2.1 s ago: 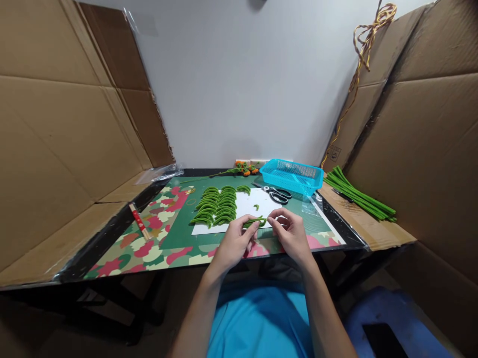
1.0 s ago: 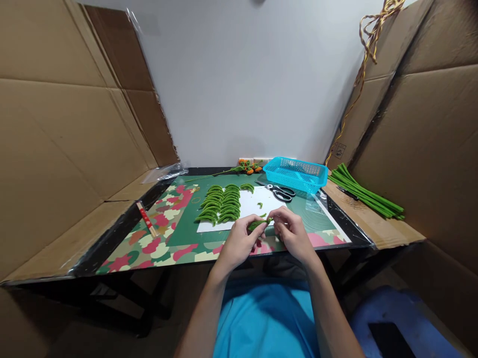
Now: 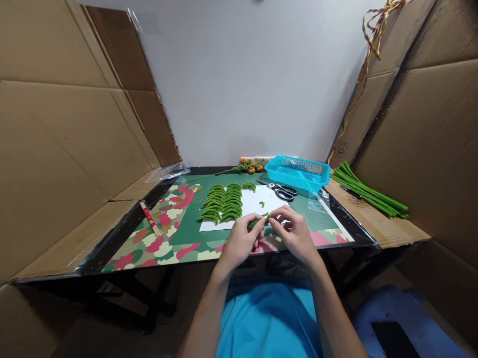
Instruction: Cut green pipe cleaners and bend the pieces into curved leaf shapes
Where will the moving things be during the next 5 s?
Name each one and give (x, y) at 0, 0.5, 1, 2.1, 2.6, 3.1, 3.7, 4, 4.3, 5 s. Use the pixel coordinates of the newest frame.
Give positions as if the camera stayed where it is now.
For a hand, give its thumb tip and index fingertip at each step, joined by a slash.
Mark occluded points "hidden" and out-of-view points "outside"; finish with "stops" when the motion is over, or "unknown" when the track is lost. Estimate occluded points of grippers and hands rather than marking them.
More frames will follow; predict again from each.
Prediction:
right hand: (271, 218)/(268, 222) (270, 217)/(268, 222) (265, 224)/(264, 233) (270, 220)/(264, 221) (268, 221)/(264, 221) (270, 221)/(267, 226) (270, 211)/(267, 214) (269, 213)/(265, 213) (270, 215)/(264, 215) (269, 216)/(266, 224)

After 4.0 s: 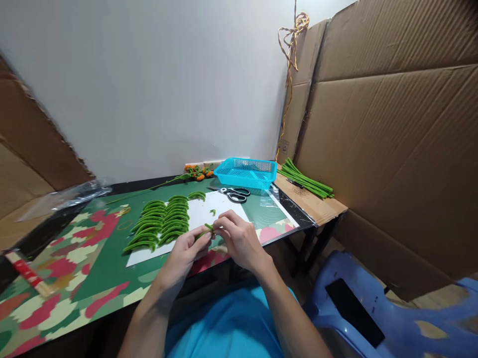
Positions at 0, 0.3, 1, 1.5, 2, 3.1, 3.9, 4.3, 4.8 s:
green pipe cleaner leaf: (203, 233) (202, 235) (204, 240) (204, 241) (209, 243) (199, 249) (203, 252) (203, 244) (213, 243)
left hand: (217, 233)/(215, 240) (218, 233)/(214, 242) (217, 236)/(218, 242) (216, 236)/(218, 242) (220, 238)/(222, 240) (214, 244)/(214, 250) (217, 248)/(217, 253) (210, 240)/(208, 245) (207, 243)/(208, 255)
right hand: (217, 230)/(211, 231) (218, 231)/(211, 233) (216, 234)/(215, 242) (216, 236)/(220, 249) (221, 231)/(225, 253) (219, 249)/(210, 244) (215, 247)/(232, 257) (210, 233)/(226, 249) (208, 238)/(221, 250)

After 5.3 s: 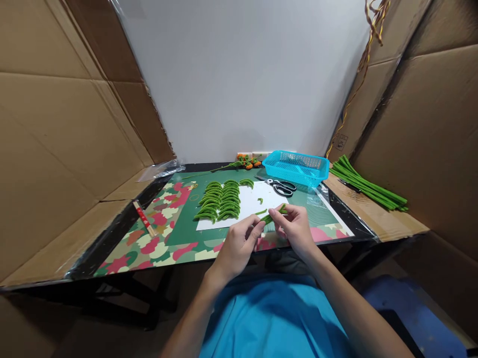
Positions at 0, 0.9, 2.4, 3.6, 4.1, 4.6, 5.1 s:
green pipe cleaner leaf: (270, 217) (258, 221) (252, 226) (248, 232) (241, 237) (247, 234) (247, 234)
left hand: (265, 223)/(262, 238) (269, 220)/(265, 221) (260, 225)/(256, 231) (252, 228)/(254, 231) (254, 236)/(256, 239) (259, 233)/(260, 235) (260, 233)/(257, 242)
right hand: (269, 210)/(274, 221) (267, 214)/(274, 235) (268, 226)/(261, 220) (269, 234)/(256, 231) (261, 235)/(260, 243) (267, 233)/(264, 238) (273, 240)/(266, 235)

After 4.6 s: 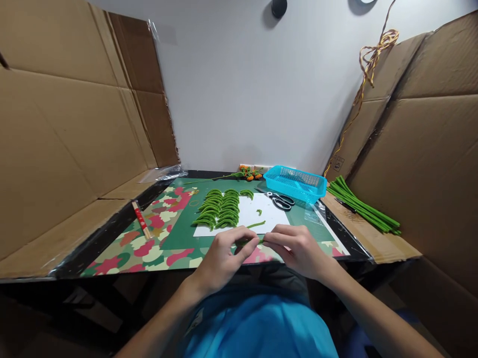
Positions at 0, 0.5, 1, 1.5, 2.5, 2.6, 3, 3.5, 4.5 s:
green pipe cleaner leaf: (246, 242) (246, 243) (259, 246) (244, 242) (247, 251) (257, 248) (250, 239) (260, 242) (250, 237)
left hand: (259, 242)/(259, 245) (261, 242)/(256, 251) (253, 252)/(263, 250) (259, 244)/(253, 253) (253, 249)/(254, 253) (253, 253)/(258, 257) (259, 235)/(257, 246) (255, 245)/(257, 251) (259, 236)/(258, 241)
right hand: (267, 242)/(263, 247) (272, 250)/(266, 245) (264, 246)/(271, 257) (266, 248)/(263, 250) (261, 248)/(266, 263) (261, 247)/(271, 264) (267, 240)/(262, 245) (261, 238)/(264, 251) (263, 236)/(261, 244)

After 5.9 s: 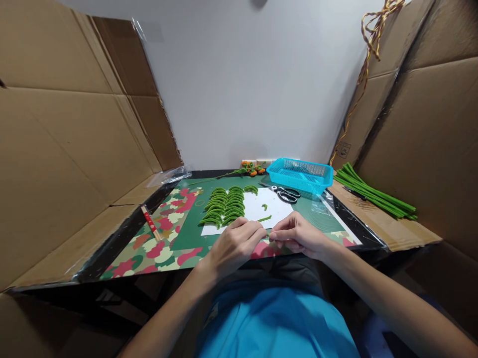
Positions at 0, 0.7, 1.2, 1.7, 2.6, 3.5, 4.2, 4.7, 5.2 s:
green pipe cleaner leaf: (265, 236) (263, 221) (266, 223) (266, 224) (267, 225) (269, 229) (266, 231) (264, 222) (265, 225)
left hand: (260, 235)/(265, 240) (266, 226)/(265, 227) (272, 229)/(263, 237) (271, 229)/(264, 240) (268, 226)/(259, 240) (272, 233)/(264, 244) (270, 234)/(258, 243) (266, 227)/(259, 239) (269, 230)/(260, 240)
right hand: (267, 237)/(274, 246) (270, 215)/(269, 220) (270, 212)/(267, 212) (267, 214)/(266, 213) (272, 214)/(272, 211) (271, 216)/(274, 219) (267, 221)/(266, 233) (273, 218)/(269, 214) (272, 222)/(268, 217)

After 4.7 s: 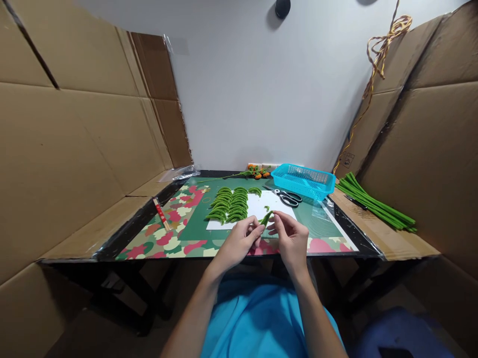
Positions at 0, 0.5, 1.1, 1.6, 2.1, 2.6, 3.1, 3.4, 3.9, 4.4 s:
green pipe cleaner leaf: (265, 220) (266, 222) (265, 223) (266, 223) (269, 222) (266, 223) (263, 229) (263, 230) (265, 228) (262, 222)
left hand: (267, 224)/(260, 236) (269, 227)/(260, 236) (269, 226)/(263, 231) (270, 226)/(264, 236) (270, 227)/(264, 244) (266, 224)/(263, 229) (266, 224)/(263, 234) (267, 224)/(266, 232) (267, 226)/(267, 228) (262, 223)/(262, 226)
right hand: (274, 216)/(270, 213) (272, 220)/(269, 216) (270, 226)/(266, 219) (272, 226)/(269, 220) (265, 218)/(271, 231) (264, 220)/(266, 227) (263, 223)/(265, 230) (264, 222)/(263, 226) (266, 221)/(265, 228) (262, 228)/(258, 221)

